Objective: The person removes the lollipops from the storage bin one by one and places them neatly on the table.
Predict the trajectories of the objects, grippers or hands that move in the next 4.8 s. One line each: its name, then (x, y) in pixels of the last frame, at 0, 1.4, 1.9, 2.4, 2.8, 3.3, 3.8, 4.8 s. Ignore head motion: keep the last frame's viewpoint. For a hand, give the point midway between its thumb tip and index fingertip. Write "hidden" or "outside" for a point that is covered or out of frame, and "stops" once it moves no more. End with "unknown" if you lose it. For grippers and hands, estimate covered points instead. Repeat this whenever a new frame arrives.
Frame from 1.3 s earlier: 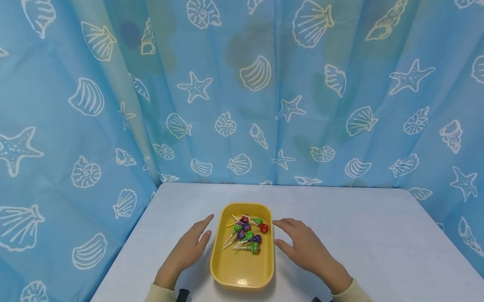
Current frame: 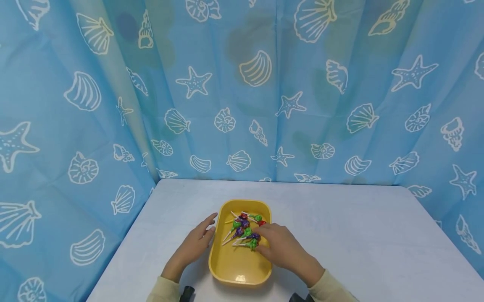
green lollipop: (252, 244) (252, 244) (247, 243) (247, 243) (251, 240) (258, 238) (264, 235) (288, 227)
right hand: (257, 237) (259, 238) (258, 237) (254, 242) (255, 238) (261, 235) (267, 231) (290, 224)

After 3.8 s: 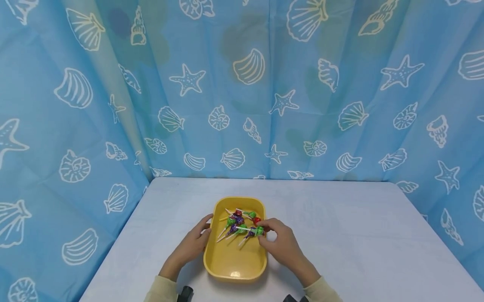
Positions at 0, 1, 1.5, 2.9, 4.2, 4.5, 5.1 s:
green lollipop: (258, 231) (282, 223) (293, 223) stops
right hand: (261, 228) (284, 220) (295, 219) (298, 219) (277, 211) (270, 212) (258, 218)

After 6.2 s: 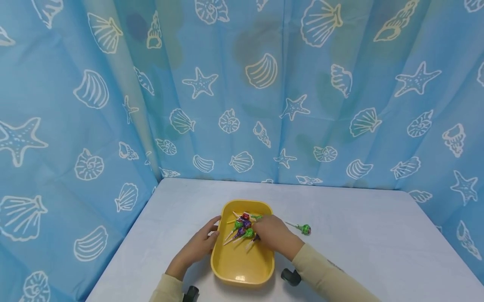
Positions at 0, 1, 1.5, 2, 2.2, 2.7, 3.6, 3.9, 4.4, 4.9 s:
purple lollipop: (256, 237) (254, 234) (255, 228) (263, 222) (270, 222) (283, 221) (303, 230) (307, 234) stops
right hand: (261, 234) (256, 234) (256, 227) (264, 220) (269, 219) (282, 219) (302, 227) (306, 231) stops

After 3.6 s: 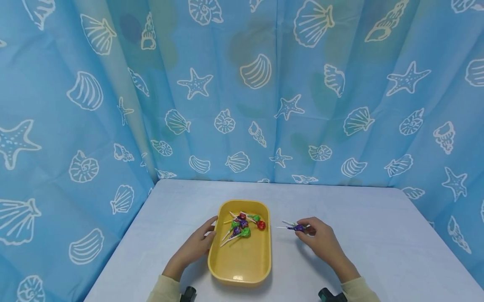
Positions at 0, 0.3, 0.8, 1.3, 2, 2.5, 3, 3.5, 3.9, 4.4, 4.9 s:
right hand: (298, 225) (302, 229) (302, 233) (302, 233) (302, 229) (289, 223) (278, 219) (268, 219) (259, 219) stops

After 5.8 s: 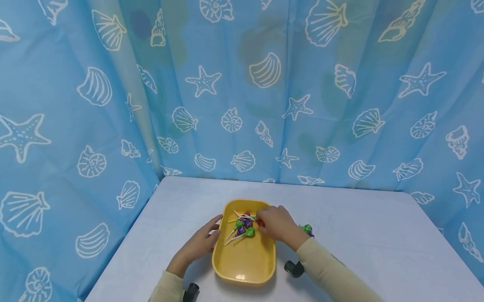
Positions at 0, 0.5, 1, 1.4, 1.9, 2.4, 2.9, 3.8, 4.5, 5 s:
red lollipop: (261, 222) (265, 220) (271, 219) (275, 222) (284, 224) (295, 228) (304, 234) (310, 244) stops
right hand: (262, 223) (266, 220) (271, 219) (275, 221) (284, 224) (295, 226) (305, 232) (309, 241) stops

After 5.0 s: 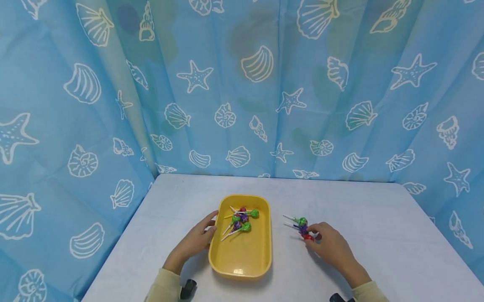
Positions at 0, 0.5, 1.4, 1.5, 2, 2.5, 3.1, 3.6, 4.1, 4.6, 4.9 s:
right hand: (307, 233) (300, 225) (270, 220) (267, 220) (255, 221) (251, 225) (251, 225) (250, 226) (249, 225) stops

